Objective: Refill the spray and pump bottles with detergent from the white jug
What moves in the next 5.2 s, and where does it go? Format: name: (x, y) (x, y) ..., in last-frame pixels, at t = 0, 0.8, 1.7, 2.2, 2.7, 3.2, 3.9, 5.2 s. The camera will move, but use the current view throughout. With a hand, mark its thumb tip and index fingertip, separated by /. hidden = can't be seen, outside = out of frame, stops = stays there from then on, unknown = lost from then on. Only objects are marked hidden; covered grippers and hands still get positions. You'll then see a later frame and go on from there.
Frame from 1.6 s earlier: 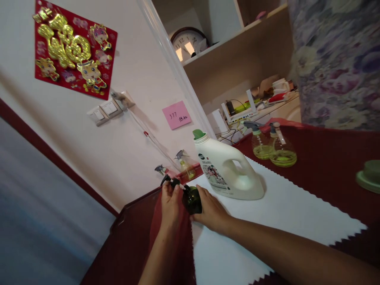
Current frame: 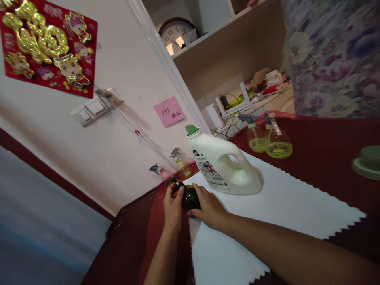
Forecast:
dark green bottle: (190, 199) (191, 199) (191, 198) (191, 197) (190, 198) (190, 198) (191, 198) (196, 223)
left hand: (182, 186)/(179, 183) (182, 186)/(178, 182) (180, 186)/(179, 182) (180, 185)/(178, 181) (180, 185)/(177, 181) (183, 186)/(178, 183) (182, 187)/(179, 183) (157, 190)/(161, 187)
right hand: (190, 212)/(192, 184) (190, 212)/(192, 184) (190, 211)/(191, 184) (190, 211)/(192, 184) (190, 212)/(192, 184) (190, 212)/(192, 184) (190, 212)/(192, 184) (195, 242)/(191, 199)

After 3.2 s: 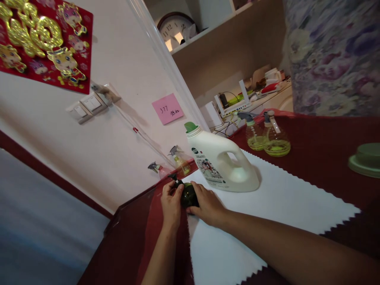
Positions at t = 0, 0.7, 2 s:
dark green bottle: (189, 196) (189, 196) (197, 219)
left hand: (181, 184)/(177, 181) (181, 184)/(177, 181) (156, 188)/(159, 185)
right hand: (188, 209)/(190, 181) (188, 209)/(190, 181) (193, 238)/(189, 196)

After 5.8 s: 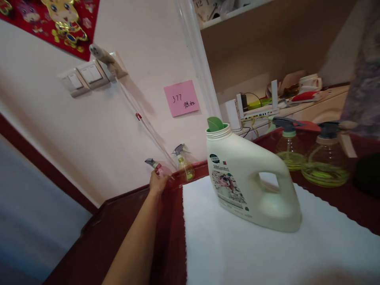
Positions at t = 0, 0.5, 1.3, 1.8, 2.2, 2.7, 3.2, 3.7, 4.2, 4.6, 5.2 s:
pink translucent bottle: (165, 175) (158, 184) (223, 252) (218, 242) (221, 241) (222, 243) (223, 242) (222, 241) (225, 244) (209, 226) (204, 218)
grey trigger spray head: (151, 164) (128, 164) (190, 214) (102, 244) (68, 212) (159, 225) (157, 222) (155, 222) (154, 226) stops
white detergent jug: (248, 178) (248, 178) (248, 178) (248, 178) (248, 178) (248, 178) (248, 178) (248, 178) (248, 178) (248, 178) (247, 187)
left hand: (170, 173)/(161, 167) (160, 183)/(150, 171) (208, 233)/(199, 198) (106, 245)/(139, 206) (107, 207)/(116, 196) (156, 234)/(156, 233) (155, 232)/(153, 223) (152, 229)/(153, 213) outside/(221, 216) (216, 248)/(200, 200) (210, 233)/(196, 202)

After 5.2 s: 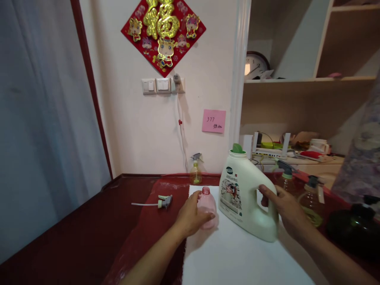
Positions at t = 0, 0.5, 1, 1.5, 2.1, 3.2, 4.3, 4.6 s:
white detergent jug: (246, 196) (272, 196) (271, 203) (260, 196) (258, 192) (260, 189) stops
right hand: (258, 185)/(262, 196) (268, 179)/(277, 177) (269, 207)/(280, 197) (258, 206)/(273, 196) (254, 200)/(270, 196) stops

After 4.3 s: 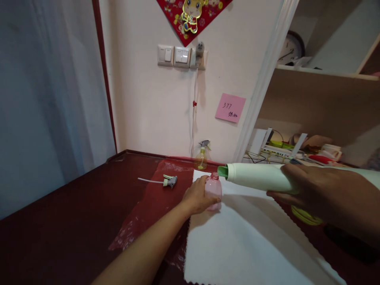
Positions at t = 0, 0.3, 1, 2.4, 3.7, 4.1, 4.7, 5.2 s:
white detergent jug: (278, 180) (278, 180) (278, 180) (278, 179) (278, 178) (279, 180) (273, 186) (249, 178)
right hand: (275, 188)/(293, 187) (275, 190)/(292, 188) (275, 188)/(293, 187) (274, 188)/(291, 186) (276, 187)/(293, 187) (273, 189)/(291, 188) (272, 170)/(282, 173) (264, 170)/(264, 177)

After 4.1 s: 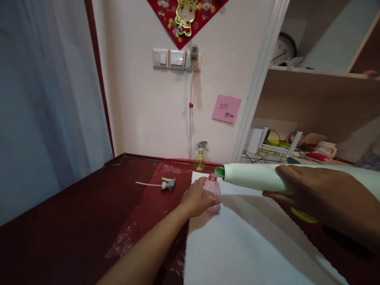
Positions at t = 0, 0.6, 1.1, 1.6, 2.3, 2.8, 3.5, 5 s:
grey trigger spray head: (168, 184) (168, 184) (168, 184) (168, 184) (168, 182) (168, 180) (207, 130) (212, 167)
white detergent jug: (275, 180) (271, 185) (251, 177) (256, 178) stops
left hand: (216, 201)/(209, 182) (215, 199)/(208, 180) (214, 196)/(208, 177) (215, 194)/(205, 176) (190, 180)/(186, 166) (164, 186)/(168, 183) (212, 137)/(201, 135) (216, 174)/(209, 167)
right hand: (270, 189)/(287, 187) (268, 170)/(278, 172) (261, 170)/(261, 176) (277, 175)/(282, 166) (204, 196)/(216, 174) (203, 198)/(213, 179) (201, 205)/(211, 180) (201, 205)/(211, 178)

